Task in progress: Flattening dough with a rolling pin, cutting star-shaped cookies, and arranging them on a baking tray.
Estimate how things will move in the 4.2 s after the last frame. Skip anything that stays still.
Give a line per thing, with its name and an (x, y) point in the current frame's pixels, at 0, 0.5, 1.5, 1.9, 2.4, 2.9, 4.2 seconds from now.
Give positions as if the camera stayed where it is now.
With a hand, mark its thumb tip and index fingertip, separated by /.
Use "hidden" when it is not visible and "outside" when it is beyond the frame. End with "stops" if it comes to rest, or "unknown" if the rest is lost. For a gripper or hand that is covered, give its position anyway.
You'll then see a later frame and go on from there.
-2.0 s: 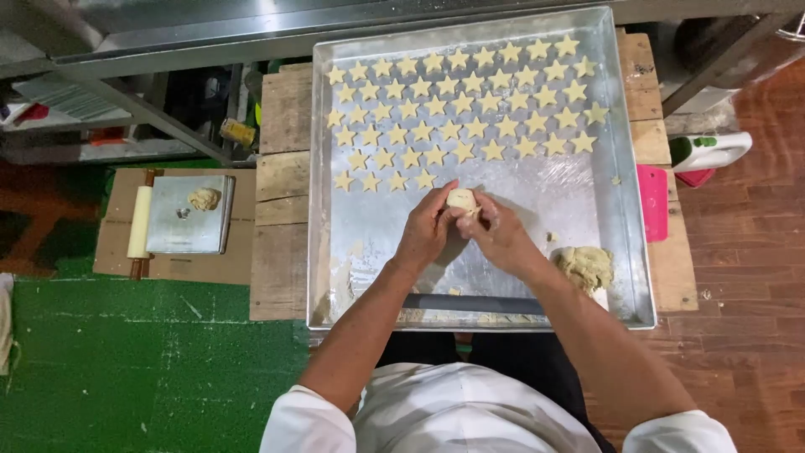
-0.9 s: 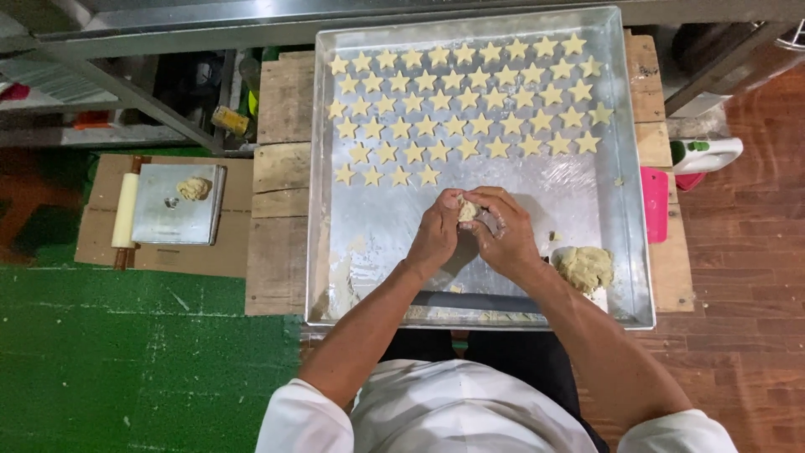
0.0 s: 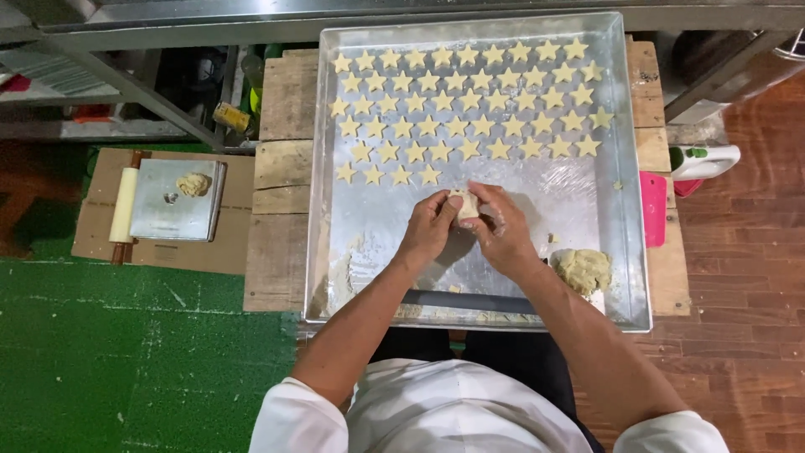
small piece of pale dough: (465, 204) (476, 194) (451, 187) (432, 174) (427, 172) (439, 181) (469, 205)
left hand: (458, 198)/(465, 205) (466, 205)/(466, 187) (461, 197)/(451, 179) (435, 180)/(419, 164) (429, 180)/(414, 162) (434, 184)/(428, 168) (461, 199)/(467, 195)
right hand: (465, 217)/(473, 185) (484, 199)/(490, 188) (490, 198)/(475, 179) (476, 187)/(456, 161) (473, 173)/(463, 165) (476, 209)/(475, 204) (472, 202)/(471, 193)

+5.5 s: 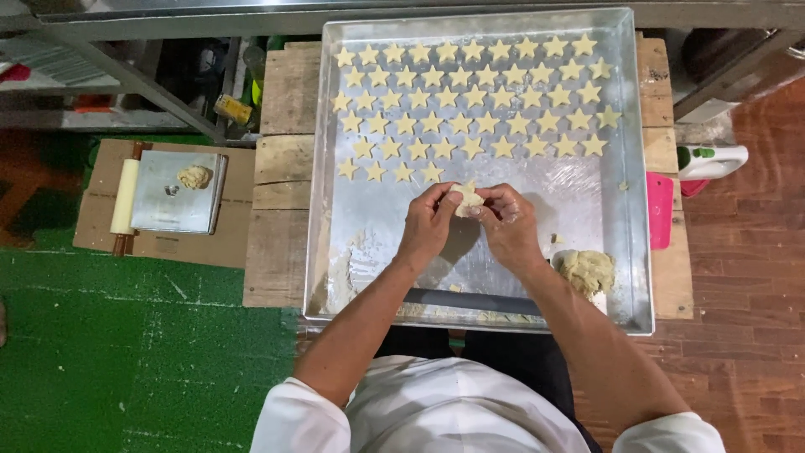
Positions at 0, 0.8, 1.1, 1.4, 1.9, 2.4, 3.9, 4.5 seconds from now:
small piece of pale dough: (467, 199) (474, 184) (470, 192) (460, 211) (468, 198) (459, 221) (467, 197) (463, 212)
left hand: (457, 193)/(463, 189) (466, 197)/(459, 169) (454, 189)/(460, 181) (453, 189)/(465, 201) (467, 205)/(463, 179) (456, 190)/(466, 219) (462, 198)/(461, 173) (450, 194)/(461, 202)
right hand: (473, 205)/(480, 191) (479, 197)/(488, 175) (477, 201)/(479, 193) (460, 227)/(473, 185) (478, 209)/(485, 199) (455, 239)/(455, 193) (473, 210)/(480, 190) (460, 226)/(469, 194)

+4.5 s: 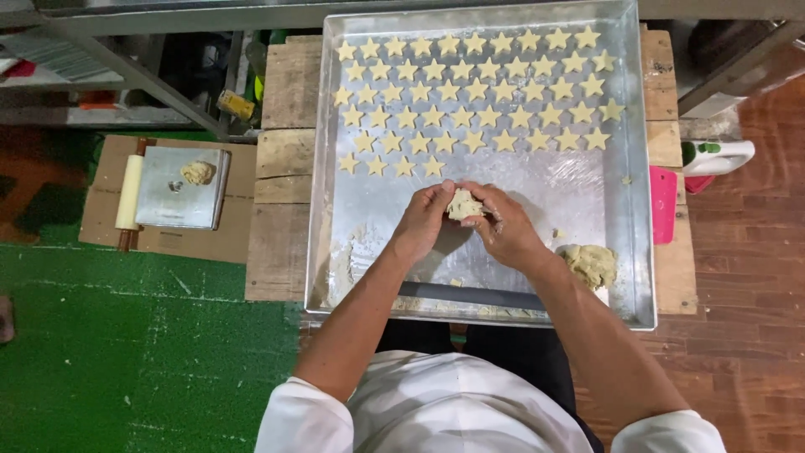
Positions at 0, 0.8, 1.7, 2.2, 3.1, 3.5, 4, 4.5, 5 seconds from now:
small piece of pale dough: (464, 205) (475, 198) (459, 214) (451, 231) stops
dark gray pipe rolling pin: (473, 294) (473, 294) (473, 294) (464, 288) (447, 237) (445, 228) (446, 216) (446, 217) (448, 237)
left hand: (451, 188)/(462, 196) (468, 199)/(472, 190) (463, 218)/(462, 211) (440, 256)/(438, 242) (420, 224)/(403, 230) (415, 215)/(405, 218) (414, 199)/(409, 198) (422, 202)/(422, 174) (430, 237)/(421, 207)
right hand: (461, 219)/(469, 187) (474, 200)/(484, 189) (482, 213)/(478, 203) (489, 297)/(486, 277) (482, 214)/(473, 182) (482, 205)/(473, 164) (481, 182)/(473, 141) (475, 187)/(473, 149) (472, 210)/(470, 172)

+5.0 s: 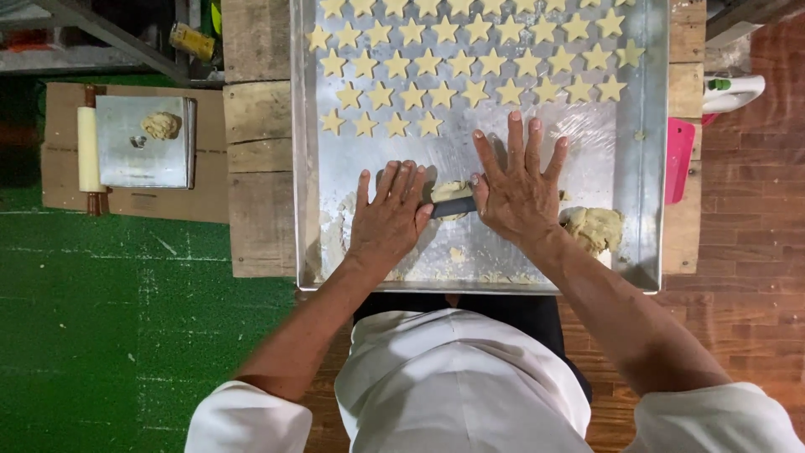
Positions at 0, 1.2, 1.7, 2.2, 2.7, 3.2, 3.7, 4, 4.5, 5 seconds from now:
small piece of pale dough: (450, 199) (450, 199) (450, 199) (450, 199) (450, 199) (450, 199) (450, 199) (461, 186) stops
dark gray pipe rolling pin: (453, 206) (450, 179) (452, 187) (454, 207) (456, 213) (454, 190) (467, 159) (510, 107) (503, 120) (544, 83)
left hand: (432, 206)/(421, 171) (411, 149)/(421, 105) (418, 168)/(410, 119) (424, 193)/(417, 157) (424, 201)/(422, 162) (419, 164)/(416, 125) (444, 218)/(437, 199) (458, 207)/(454, 197) (434, 185)/(438, 174) (443, 191)/(441, 156)
right hand: (478, 177)/(477, 133) (483, 135)/(488, 81) (476, 145)/(480, 99) (481, 174)/(477, 130) (484, 185)/(481, 143) (474, 141)/(484, 135) (505, 169)/(504, 166) (520, 148)/(536, 131) (523, 154)/(537, 133) (553, 135)/(566, 115)

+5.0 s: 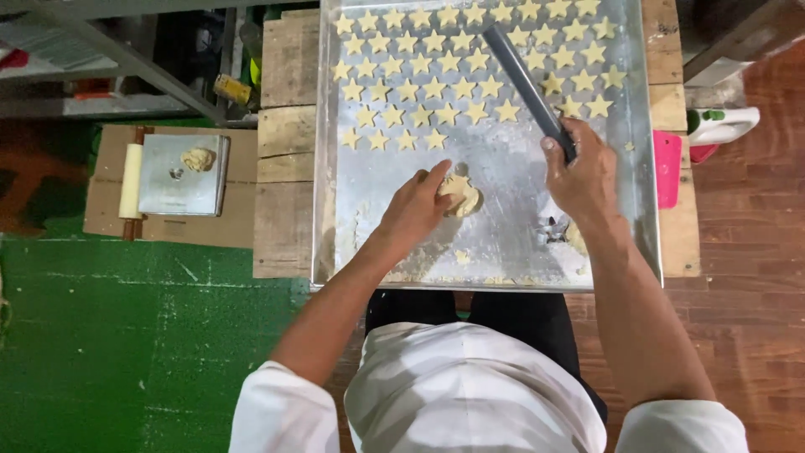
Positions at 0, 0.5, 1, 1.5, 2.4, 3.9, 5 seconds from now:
dark gray pipe rolling pin: (532, 97) (477, 165) (458, 214) (453, 214) (449, 186) (453, 185) (459, 211)
left hand: (448, 199)/(446, 167) (424, 192)/(420, 191) (430, 206)/(410, 213) (420, 199)/(410, 202) (406, 150)/(407, 136) (414, 147)/(408, 113) (428, 198)/(420, 168)
right hand: (544, 142)/(554, 125) (508, 180)/(509, 164) (486, 220)/(483, 205) (478, 194)/(474, 161) (488, 139)/(476, 89) (491, 133)/(487, 88) (487, 187)/(486, 148)

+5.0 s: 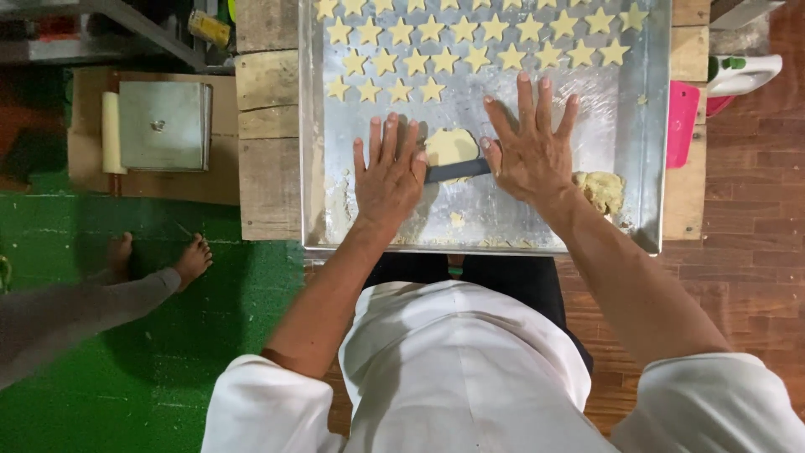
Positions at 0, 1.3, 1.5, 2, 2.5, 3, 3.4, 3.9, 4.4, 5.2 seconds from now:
dark gray pipe rolling pin: (455, 170) (452, 141) (453, 148) (462, 169) (457, 148) (457, 145) (466, 168) (459, 148) (458, 144) (467, 170)
left hand: (422, 156)/(415, 122) (408, 99)/(394, 63) (411, 119)/(401, 85) (431, 163)/(421, 127) (417, 110)/(403, 70) (427, 111)/(411, 74) (442, 163)/(429, 125) (428, 115)/(413, 75) (424, 104)/(408, 68) (434, 158)/(424, 123)
right hand: (486, 143)/(487, 99) (480, 80)/(485, 36) (476, 95)/(485, 57) (489, 140)/(493, 101) (491, 94)/(497, 52) (483, 91)/(489, 47) (490, 140)/(497, 107) (490, 94)/(498, 48) (482, 86)/(490, 37) (490, 140)/(498, 101)

